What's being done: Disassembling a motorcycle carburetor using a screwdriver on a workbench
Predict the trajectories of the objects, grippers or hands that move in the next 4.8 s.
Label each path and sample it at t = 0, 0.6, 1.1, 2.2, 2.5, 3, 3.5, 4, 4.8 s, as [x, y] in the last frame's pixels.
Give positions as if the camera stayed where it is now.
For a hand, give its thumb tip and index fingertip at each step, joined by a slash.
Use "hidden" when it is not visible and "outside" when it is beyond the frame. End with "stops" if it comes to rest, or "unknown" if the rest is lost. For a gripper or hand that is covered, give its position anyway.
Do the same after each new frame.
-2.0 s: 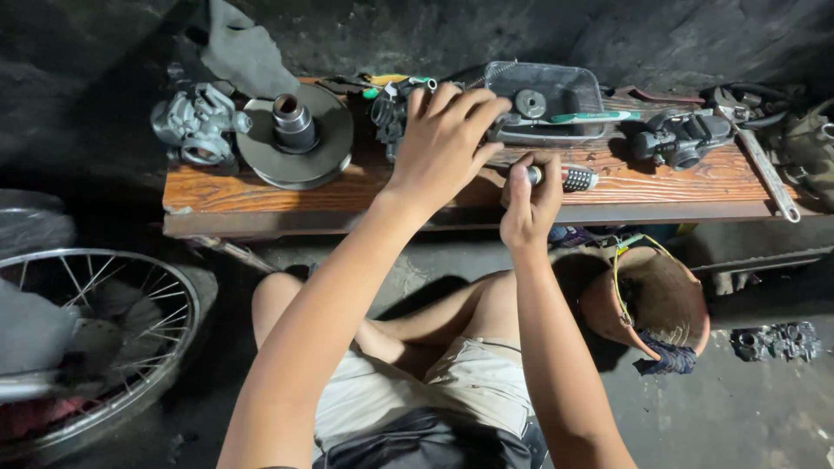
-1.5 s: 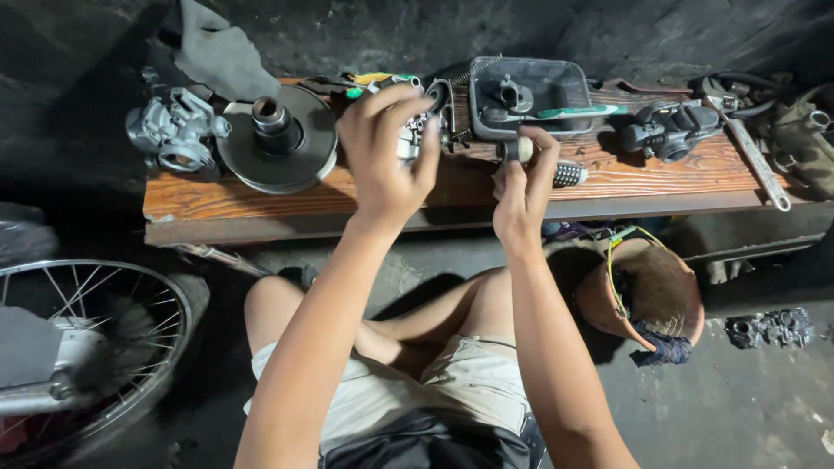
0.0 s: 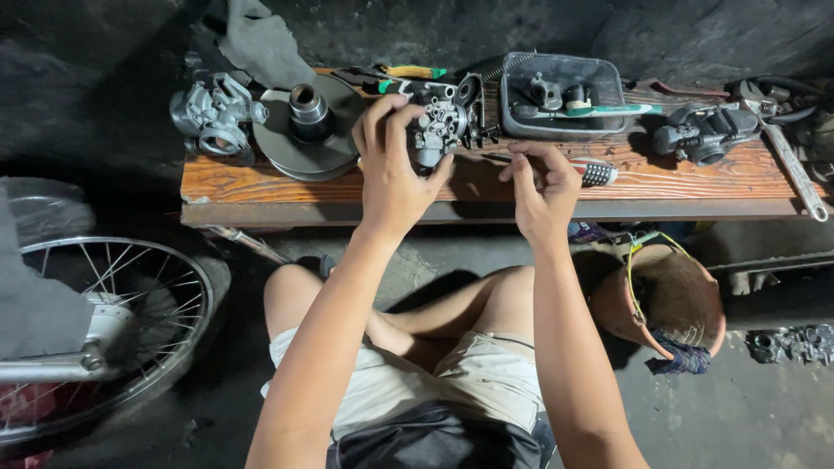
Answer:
grey metal carburetor body: [435, 124] [429, 131] [429, 137] [422, 143] [421, 146] [428, 155] [430, 152] [418, 165] [415, 172]
left hand: [448, 158]/[422, 113] [450, 160]/[404, 139] [447, 164]/[405, 145] [448, 168]/[395, 135] [436, 185]/[416, 127] [454, 183]/[416, 129] [453, 179]/[418, 119] [390, 154]/[393, 109] [380, 143]/[406, 120]

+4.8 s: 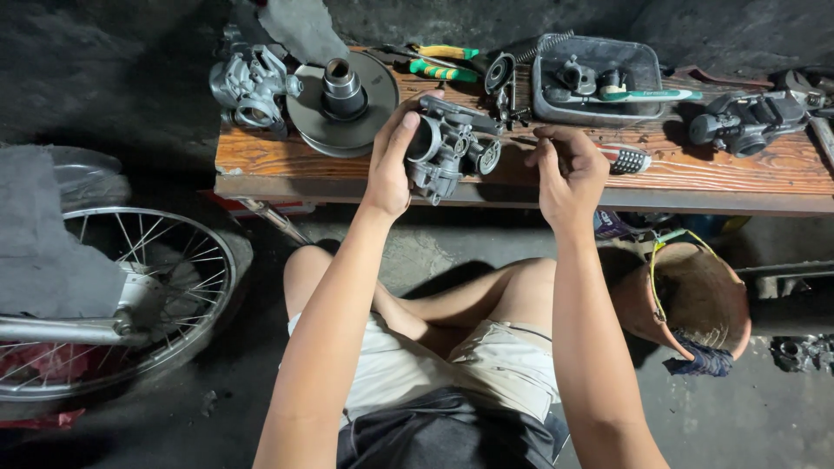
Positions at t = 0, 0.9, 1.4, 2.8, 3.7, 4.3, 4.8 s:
grey metal carburetor body: [447, 147] [468, 138] [458, 112] [458, 95] [464, 100] stops
screwdriver with stars-and-stripes handle: [605, 155] [605, 155] [605, 155] [535, 155] [525, 173] [528, 162] [538, 158]
left hand: [414, 116]/[441, 94] [484, 115]/[466, 99] [458, 56]/[463, 58] [468, 28]/[452, 62] [492, 84]/[464, 65] [483, 129]/[466, 68] [481, 131]/[462, 68]
right hand: [546, 138]/[536, 132] [546, 137]/[537, 134] [556, 136]/[548, 131] [549, 163]/[549, 153] [540, 175]/[527, 182] [545, 165]/[533, 183] [570, 167]/[569, 152]

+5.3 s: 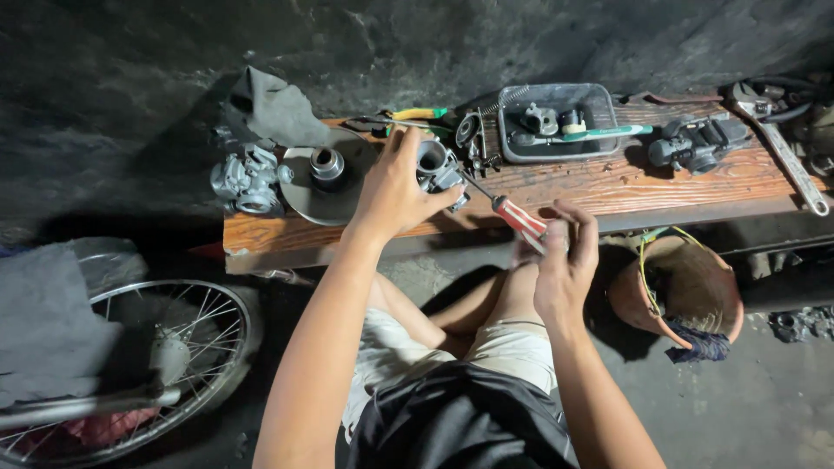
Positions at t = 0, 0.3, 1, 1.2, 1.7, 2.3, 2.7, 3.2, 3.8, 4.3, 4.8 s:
screwdriver with stars-and-stripes handle: [513, 215] [514, 214] [521, 196] [527, 190] [527, 181] [528, 190] [530, 190] [534, 192] stops
left hand: [460, 194]/[430, 143] [459, 194]/[430, 144] [467, 180]/[424, 145] [467, 179]/[424, 147] [465, 178]/[422, 145] [463, 183]/[425, 144] stops
right hand: [537, 225]/[568, 204] [516, 237]/[566, 203] [531, 213]/[576, 187] [559, 191]/[583, 175] [585, 183]/[576, 167] [569, 196]/[577, 171] [547, 213]/[573, 177] [543, 211]/[583, 176] [545, 212]/[582, 178] [558, 205]/[594, 174] [568, 200]/[586, 175]

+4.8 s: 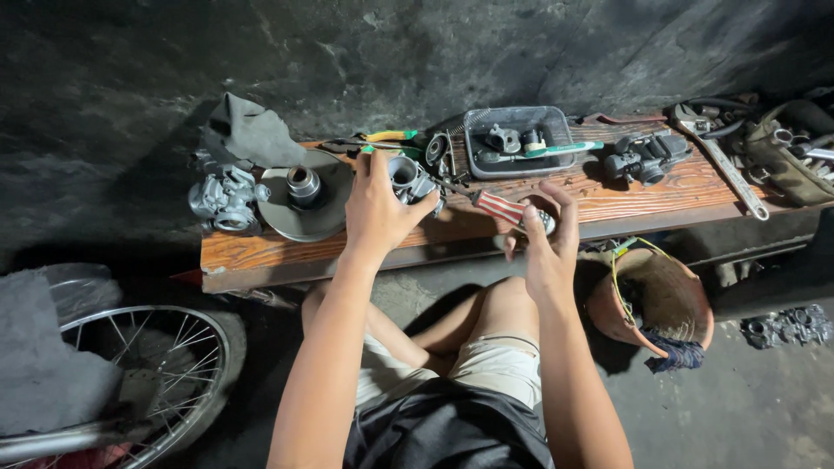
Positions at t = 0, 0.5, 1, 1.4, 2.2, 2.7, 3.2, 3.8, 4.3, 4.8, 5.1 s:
screwdriver with stars-and-stripes handle: [496, 206] [519, 205] [529, 188] [526, 187] [527, 187] [531, 194] [531, 194] [523, 191] [531, 192] [495, 232] [480, 229]
right hand: [531, 208]/[546, 185] [538, 215]/[555, 199] [546, 195]/[554, 181] [538, 194]/[543, 188] [525, 193]/[524, 185] [436, 179]/[436, 179] [459, 179]/[459, 173] [541, 190]/[545, 181] [546, 206]/[560, 182] [519, 240]/[534, 225] [504, 239]/[518, 223]

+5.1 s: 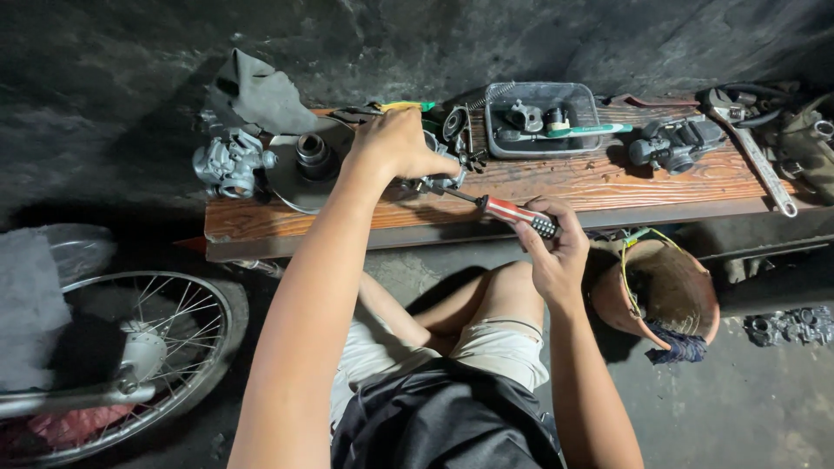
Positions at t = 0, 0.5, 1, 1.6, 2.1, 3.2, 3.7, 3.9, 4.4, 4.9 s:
right hand: [520, 222]/[536, 206] [518, 222]/[530, 207] [510, 226]/[527, 209] [504, 240]/[541, 203] [561, 210]/[538, 199] [521, 223]/[553, 194] [519, 230]/[556, 196] [517, 228]/[556, 198] [532, 220]/[556, 196] [536, 217]/[558, 195]

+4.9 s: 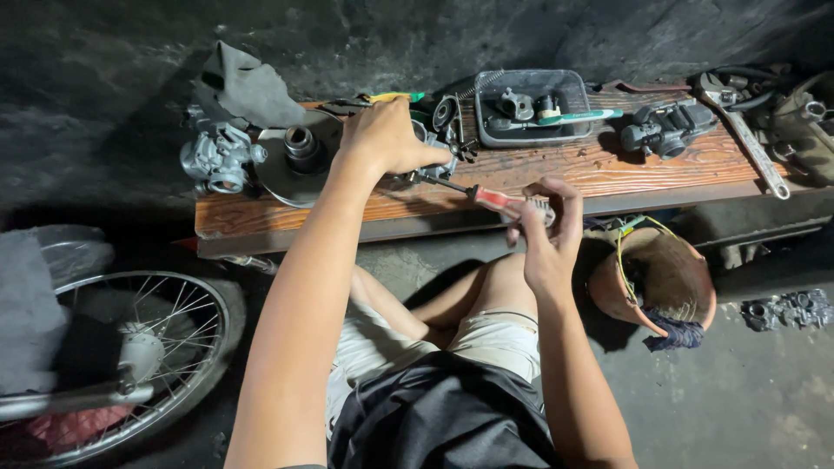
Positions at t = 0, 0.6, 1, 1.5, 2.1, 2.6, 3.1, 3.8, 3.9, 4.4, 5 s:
screwdriver with stars-and-stripes handle: [491, 198] [493, 196] [494, 200] [496, 197] [495, 198] [495, 199] [496, 193] [542, 186] [543, 180] [548, 162] [546, 162]
right hand: [528, 204]/[549, 182] [530, 209]/[548, 184] [526, 210]/[543, 186] [514, 215]/[559, 179] [515, 213]/[550, 180] [513, 216]/[553, 178] [518, 215]/[542, 185] [567, 181]/[584, 170] [568, 171]/[586, 155] [566, 164]/[600, 140] [487, 198]/[498, 180]

